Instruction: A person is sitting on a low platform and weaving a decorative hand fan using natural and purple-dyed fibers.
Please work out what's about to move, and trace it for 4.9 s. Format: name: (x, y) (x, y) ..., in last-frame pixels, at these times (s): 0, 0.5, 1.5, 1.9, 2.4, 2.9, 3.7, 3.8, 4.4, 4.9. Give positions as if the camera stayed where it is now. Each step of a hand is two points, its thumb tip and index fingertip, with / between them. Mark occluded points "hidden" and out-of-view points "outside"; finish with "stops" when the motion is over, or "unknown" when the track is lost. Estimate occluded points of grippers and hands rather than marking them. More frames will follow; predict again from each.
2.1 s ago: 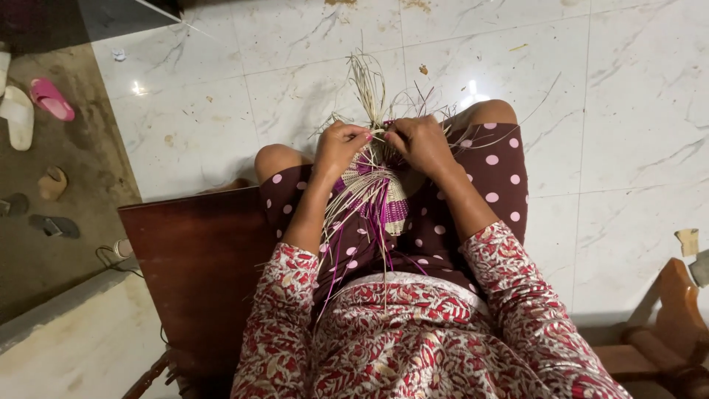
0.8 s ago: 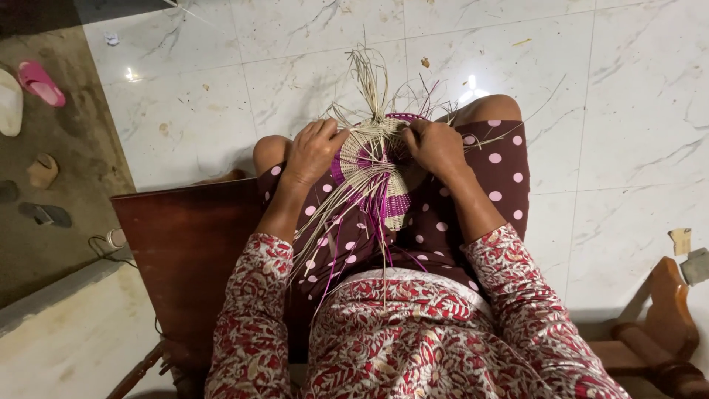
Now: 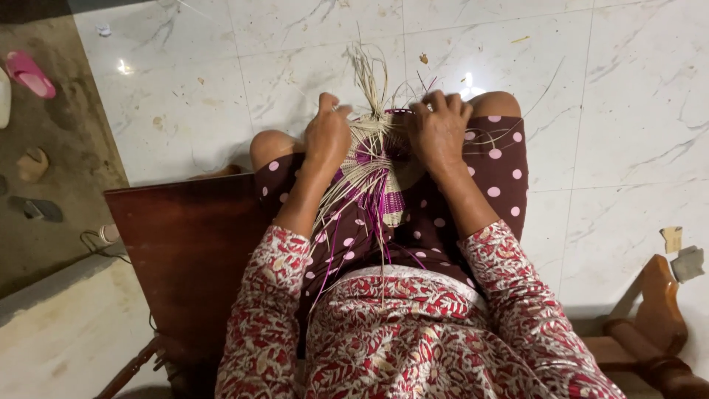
left hand: (345, 127)/(351, 116) (369, 123)/(374, 109) (376, 118)/(368, 117) (368, 113)/(367, 111) (376, 119)/(372, 108) (373, 124)/(368, 121) (371, 117)/(366, 116) (373, 109)/(365, 110) (400, 104)/(381, 116) (385, 84)/(369, 101)
right hand: (412, 118)/(413, 112) (386, 119)/(391, 118) (382, 124)/(385, 115) (386, 118)/(391, 117) (387, 117)/(392, 117) (389, 117)/(393, 117) (375, 122)/(377, 118) (377, 116)/(379, 114) (385, 114)/(384, 115) (380, 123)/(376, 114)

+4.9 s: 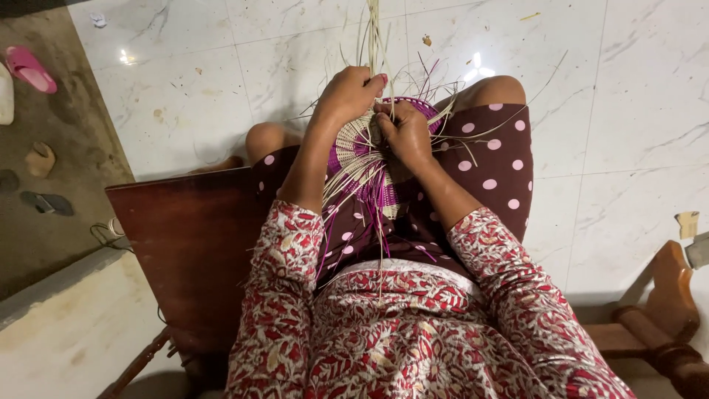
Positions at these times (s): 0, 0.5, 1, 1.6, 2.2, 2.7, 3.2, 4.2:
left hand: (383, 76)/(366, 95) (395, 70)/(389, 97) (393, 57)/(394, 84) (394, 55)/(394, 79) (374, 78)/(374, 82) (379, 114)/(384, 110) (395, 105)/(396, 107) (372, 113)/(372, 113)
right hand: (379, 116)/(375, 106) (373, 105)/(372, 100) (376, 105)/(377, 112) (372, 111)/(369, 106) (378, 106)/(378, 109) (385, 106)/(388, 96) (387, 105)/(386, 115) (382, 119)/(381, 120)

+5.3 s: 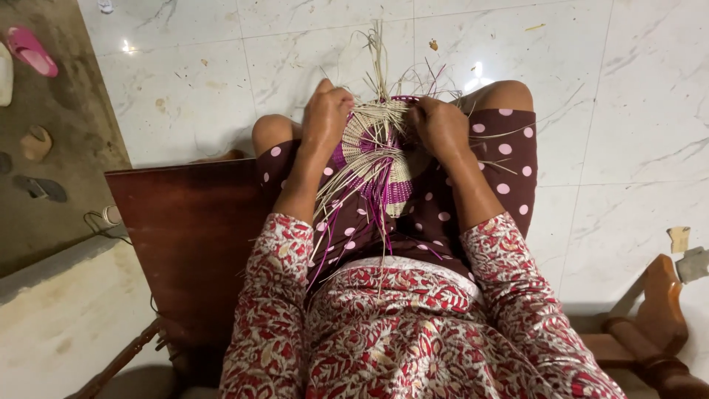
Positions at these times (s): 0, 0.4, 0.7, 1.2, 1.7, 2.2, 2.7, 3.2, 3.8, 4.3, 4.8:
left hand: (354, 108)/(354, 104) (371, 102)/(372, 108) (351, 105)/(350, 113) (350, 110)/(350, 113) (368, 105)/(378, 90) (386, 99)/(381, 95) (380, 98)/(369, 98) (378, 103)/(366, 104) (374, 100)/(368, 100) (373, 85)/(362, 99) (376, 91)/(363, 105)
right hand: (412, 111)/(417, 111) (411, 117)/(414, 118) (401, 114)/(410, 121) (422, 114)/(430, 115) (387, 106)/(394, 99) (400, 106)/(402, 105) (392, 107)/(395, 105) (391, 107)/(393, 108) (387, 105)/(393, 104) (396, 101)/(392, 105) (382, 99)/(393, 100)

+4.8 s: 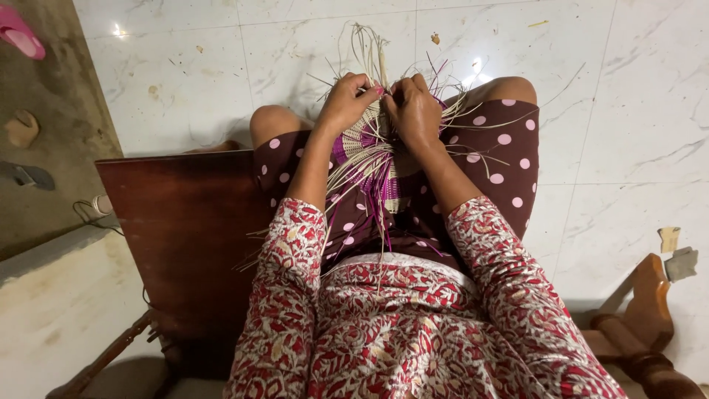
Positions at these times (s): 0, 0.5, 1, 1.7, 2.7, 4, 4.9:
left hand: (381, 87)/(367, 100) (381, 85)/(370, 98) (378, 83)/(365, 97) (397, 76)/(383, 84) (414, 57)/(413, 66) (381, 85)/(383, 94) (379, 101)/(386, 99)
right hand: (386, 95)/(398, 96) (388, 99)/(399, 99) (390, 92)/(394, 94) (393, 97)/(392, 98) (379, 96)/(382, 91) (399, 98)/(397, 97) (402, 96)/(403, 97)

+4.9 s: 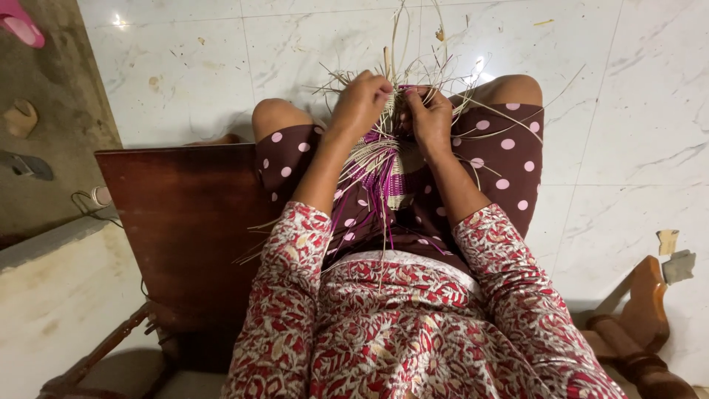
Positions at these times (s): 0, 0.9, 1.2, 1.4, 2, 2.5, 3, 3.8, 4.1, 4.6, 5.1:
left hand: (385, 97)/(391, 94) (385, 94)/(386, 92) (379, 116)/(382, 113) (384, 119)/(387, 118) (404, 90)/(406, 94) (395, 102)/(396, 105) (377, 89)/(377, 99) (355, 79)/(356, 85) (371, 70)/(376, 65) (332, 84)/(342, 80) (332, 88)/(343, 85)
right hand: (408, 91)/(408, 93) (408, 88)/(405, 91) (405, 82)/(404, 69) (418, 83)/(423, 80) (410, 93)/(405, 97) (409, 82)/(418, 92) (444, 73)/(448, 78) (432, 98)/(436, 105) (435, 111)/(451, 124) (416, 101)/(422, 117) (442, 100)/(446, 112)

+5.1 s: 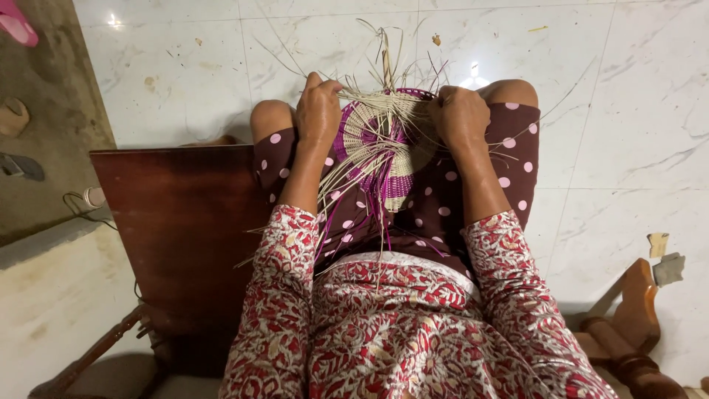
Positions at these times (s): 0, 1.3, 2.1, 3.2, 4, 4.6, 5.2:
left hand: (330, 90)/(342, 87) (400, 77)/(402, 75) (390, 91)/(389, 101) (384, 90)/(383, 98) (375, 89)/(384, 88) (351, 89)/(350, 84) (337, 85)/(337, 90)
right hand: (439, 103)/(442, 115) (390, 81)/(387, 92) (406, 71)/(408, 81) (399, 91)/(408, 97) (419, 100)/(427, 111) (413, 103)/(425, 112) (448, 99)/(446, 113)

